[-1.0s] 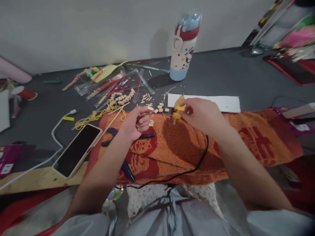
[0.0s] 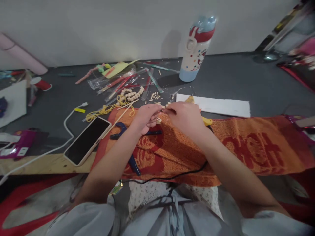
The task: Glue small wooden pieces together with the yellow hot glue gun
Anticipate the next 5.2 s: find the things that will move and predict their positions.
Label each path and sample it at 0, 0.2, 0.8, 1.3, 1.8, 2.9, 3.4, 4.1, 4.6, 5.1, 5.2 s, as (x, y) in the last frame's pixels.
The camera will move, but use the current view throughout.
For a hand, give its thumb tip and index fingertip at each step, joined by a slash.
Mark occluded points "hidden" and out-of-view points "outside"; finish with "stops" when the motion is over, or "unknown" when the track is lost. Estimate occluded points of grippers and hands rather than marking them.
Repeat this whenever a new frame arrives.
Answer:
yellow hot glue gun: (192, 104) (192, 104) (192, 104) (192, 104) (192, 104) (192, 104) (190, 112) (210, 103) (218, 99) (209, 92) (204, 88)
small block of glued wooden sticks: (163, 109) (163, 109) (151, 97) (158, 103) (149, 96) (154, 99) stops
left hand: (164, 107)/(159, 111) (163, 107)/(158, 112) (150, 96)/(153, 101) (158, 100)/(157, 106) (148, 93)/(150, 99) (153, 96)/(155, 102) (153, 96)/(155, 102) (152, 95)/(154, 102) stops
right hand: (169, 109)/(168, 115) (170, 110)/(167, 115) (187, 108)/(185, 112) (159, 108)/(158, 111) (187, 107)/(186, 113) (199, 116)/(203, 114) (191, 119)/(196, 110) (209, 105)/(207, 110) (215, 102)/(207, 103) (205, 100)/(194, 105) (200, 100)/(190, 106)

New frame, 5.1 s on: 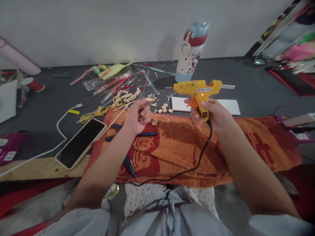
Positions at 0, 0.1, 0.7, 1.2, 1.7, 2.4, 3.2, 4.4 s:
yellow hot glue gun: (199, 92) (194, 90) (182, 89) (182, 91) (183, 91) (184, 93) (186, 93) (189, 94)
left hand: (148, 96)/(149, 103) (147, 95)/(148, 103) (151, 100)/(150, 102) (153, 102)/(153, 103) stops
right hand: (198, 102)/(189, 106) (194, 101)/(184, 107) (188, 108)/(183, 119) (189, 110)/(184, 122) (188, 109)/(185, 121) (189, 109)/(186, 123) (190, 108)/(187, 121) (192, 108)/(189, 120)

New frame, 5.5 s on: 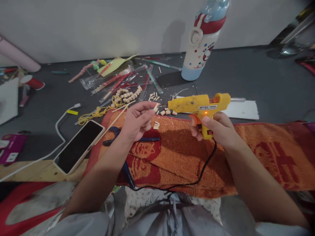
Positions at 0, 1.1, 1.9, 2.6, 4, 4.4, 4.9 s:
yellow hot glue gun: (201, 107) (207, 106) (188, 116) (185, 117) stops
small block of glued wooden sticks: (156, 108) (155, 105) (154, 103) (153, 102) (162, 112) (162, 113) (163, 114)
left hand: (157, 111)/(156, 107) (156, 108)/(154, 106) (154, 104)/(151, 105) (154, 103)/(152, 104) (163, 114)/(162, 113) (162, 112)/(160, 114) (166, 114)/(162, 115)
right hand: (200, 117)/(196, 130) (204, 117)/(195, 122) (191, 116)/(191, 110) (159, 121)/(160, 123) (168, 113)/(170, 107) (169, 115)/(169, 110) (169, 116)/(167, 109)

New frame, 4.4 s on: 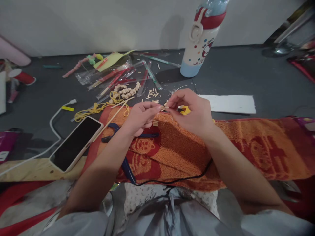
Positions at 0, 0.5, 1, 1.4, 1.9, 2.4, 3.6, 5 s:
small block of glued wooden sticks: (163, 108) (164, 109) (164, 109) (164, 109) (162, 108) (151, 98) (163, 107) (153, 99)
left hand: (163, 107)/(160, 110) (167, 109)/(162, 110) (167, 109)/(161, 111) (169, 110)/(161, 113) (164, 107)/(158, 109) (154, 97)/(150, 102) (165, 108)/(163, 109) (152, 97)/(153, 101)
right hand: (169, 110)/(169, 104) (170, 111)/(168, 104) (170, 110)/(170, 108) (171, 110)/(173, 109) (173, 106)/(181, 102) (176, 110)/(175, 113) (161, 111)/(163, 111) (170, 113)/(169, 116)

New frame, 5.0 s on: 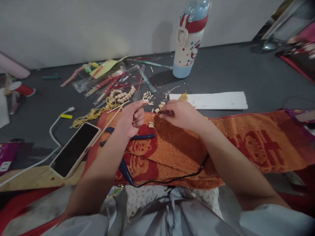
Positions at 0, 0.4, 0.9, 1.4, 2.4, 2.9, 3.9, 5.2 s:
yellow hot glue gun: (185, 100) (185, 100) (185, 100) (185, 100) (185, 100) (181, 107) (196, 93) (173, 97)
small block of glued wooden sticks: (146, 102) (150, 105) (155, 110) (153, 109) (150, 105) (162, 120) (161, 118) (164, 123)
left hand: (144, 100)/(146, 104) (150, 106)/(145, 110) (157, 111)/(154, 113) (154, 108)/(150, 111) (151, 105)/(147, 108) (163, 121)/(161, 122) (163, 119)/(161, 120) (168, 124)/(162, 122)
right hand: (163, 114)/(164, 117) (162, 110)/(166, 114) (157, 110)/(156, 113) (163, 112)/(160, 117) (178, 108)/(176, 104) (186, 116)/(188, 104) (198, 99)/(200, 106) (162, 129)/(163, 115)

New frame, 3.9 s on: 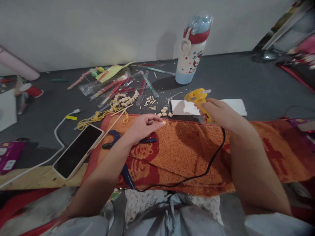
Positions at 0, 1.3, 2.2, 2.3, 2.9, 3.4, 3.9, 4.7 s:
yellow hot glue gun: (199, 100) (177, 105) (180, 106) (181, 106) (183, 108) stops
small block of glued wooden sticks: (164, 123) (167, 128) (168, 129) (169, 128) (167, 128) (168, 127) (167, 126) (168, 124)
left hand: (165, 124)/(164, 125) (171, 129)/(165, 127) (172, 129)/(165, 128) (172, 130)/(165, 129) (168, 133)/(165, 127) (171, 127)/(165, 127) (168, 124)/(165, 126) (170, 126)/(165, 127)
right hand: (200, 105)/(202, 112) (165, 134)/(166, 120) (166, 136)/(169, 123) (166, 135)/(169, 123) (165, 134)/(166, 126) (164, 129)/(168, 123) (163, 130)/(168, 122) (164, 126)/(168, 121)

